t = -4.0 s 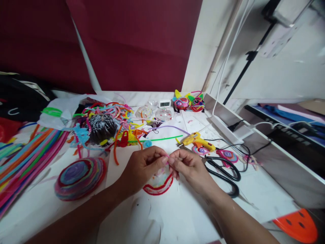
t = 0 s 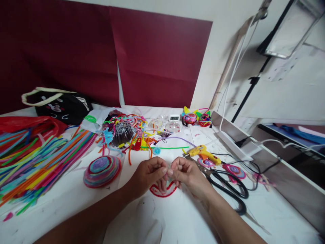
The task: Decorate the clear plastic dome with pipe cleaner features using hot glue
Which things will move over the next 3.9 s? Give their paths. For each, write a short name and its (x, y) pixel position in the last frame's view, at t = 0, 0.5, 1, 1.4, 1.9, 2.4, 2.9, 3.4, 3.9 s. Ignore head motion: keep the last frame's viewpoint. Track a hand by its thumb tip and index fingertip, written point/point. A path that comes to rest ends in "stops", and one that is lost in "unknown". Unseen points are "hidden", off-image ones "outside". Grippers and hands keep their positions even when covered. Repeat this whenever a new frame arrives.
left hand: (169, 168)/(166, 172) (166, 162)/(167, 162) (166, 164)/(166, 162) (166, 165)/(164, 167) (167, 167)/(164, 168) (165, 166)/(163, 169) (166, 165)/(164, 170) stops
right hand: (167, 173)/(173, 172) (165, 173)/(169, 166) (167, 172)/(168, 166) (167, 173)/(166, 169) (168, 173)/(165, 168) (170, 172)/(165, 172) (170, 172)/(166, 166) (170, 173)/(166, 165) (170, 172)/(165, 163)

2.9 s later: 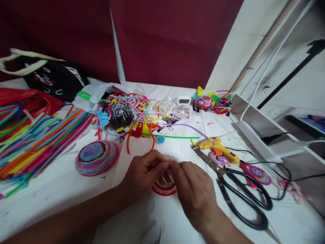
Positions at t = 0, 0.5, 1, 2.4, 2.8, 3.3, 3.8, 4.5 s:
small pink pipe cleaner coil: (170, 166) (169, 166) hidden (163, 159) (168, 170) (169, 171) (162, 155) (160, 155)
bent orange pipe cleaner: (151, 134) (151, 134) (151, 134) (151, 134) (151, 134) (148, 133) (154, 121) (163, 129)
left hand: (170, 164)/(167, 168) (174, 167)/(168, 166) (173, 167)/(166, 166) (166, 162)/(159, 161) (170, 169)/(161, 169) (171, 169)/(164, 171) (164, 155)/(159, 156) (162, 154)/(158, 157)
right hand: (174, 174)/(169, 164) (174, 174)/(170, 163) (174, 174)/(169, 161) (171, 158)/(169, 159) (163, 123)/(159, 123) (148, 126)/(149, 124) (160, 115)/(161, 113) (172, 114)/(174, 111)

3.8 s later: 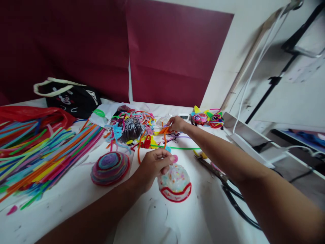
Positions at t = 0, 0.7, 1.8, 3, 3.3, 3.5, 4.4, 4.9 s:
small pink pipe cleaner coil: (175, 159) (172, 159) (166, 152) (155, 147) (156, 148) stops
bent orange pipe cleaner: (165, 132) (177, 135) (182, 141) stops
dark purple pipe cleaner piece: hidden hidden (172, 134) (167, 140) (166, 140) (168, 139) (168, 134) (169, 131)
left hand: (177, 158)/(172, 160) (174, 158)/(170, 162) (168, 151)/(164, 154) (160, 147)/(156, 148) stops
right hand: (166, 128)/(167, 127) (177, 127)/(178, 125) (170, 133)/(170, 132) (168, 142)/(167, 138) (167, 140)/(167, 136) (169, 136)/(168, 132) (165, 141)/(164, 137) (170, 132)/(169, 128)

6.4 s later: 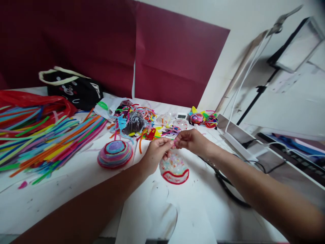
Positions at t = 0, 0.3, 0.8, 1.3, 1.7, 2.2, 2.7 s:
left hand: (175, 142)/(173, 146) (181, 147)/(178, 151) (179, 145)/(178, 149) (179, 145)/(177, 148) (179, 147)/(177, 150) (175, 143)/(174, 145) (175, 142)/(174, 146)
right hand: (174, 145)/(176, 146) (179, 148)/(180, 152) (179, 147)/(180, 149) (179, 146)/(178, 149) (180, 147)/(179, 150) (177, 144)/(176, 146) (177, 143)/(175, 146)

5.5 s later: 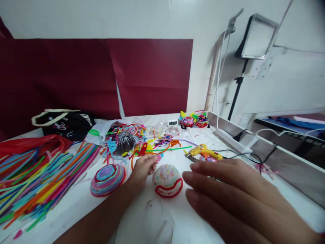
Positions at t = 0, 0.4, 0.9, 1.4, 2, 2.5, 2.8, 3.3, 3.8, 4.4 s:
small pink pipe cleaner coil: (158, 158) (159, 158) (159, 157) (159, 156) (162, 156) (167, 165) (168, 165) (170, 172) (167, 171) (167, 171)
left hand: (158, 156)/(158, 158) (160, 157)/(158, 160) (160, 156)/(157, 160) (160, 156)/(157, 159) (162, 156)/(160, 157) (168, 164)/(165, 166) (167, 163)/(166, 164) (163, 159)/(162, 160) (165, 162)/(164, 163) (151, 150)/(150, 150)
right hand: (205, 209)/(187, 201) (231, 199)/(221, 192) (233, 201)/(226, 192) (222, 188)/(214, 183) (165, 159)/(165, 156) (166, 163)/(170, 168) (170, 162)/(171, 165) (171, 171)/(174, 173) (168, 169)/(171, 170) (167, 173)/(167, 171)

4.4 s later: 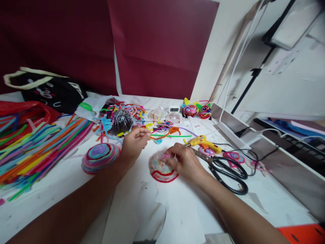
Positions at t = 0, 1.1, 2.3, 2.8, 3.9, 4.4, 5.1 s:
small pink pipe cleaner coil: (166, 157) (167, 147) stops
small yellow pipe cleaner coil: (120, 134) hidden (165, 133) (172, 144) (164, 152) (161, 151) (167, 156)
left hand: (151, 134)/(149, 133) (126, 134)/(123, 134) (167, 130)/(163, 136) (174, 140)/(169, 147) (168, 153)/(168, 153) (164, 157)/(161, 148) (169, 160)/(169, 153)
right hand: (165, 159)/(165, 157) (167, 159)/(165, 165) (174, 147)/(171, 139) (174, 144)/(174, 145) (170, 155)/(166, 155) (175, 147)/(172, 143) (179, 143)/(178, 139)

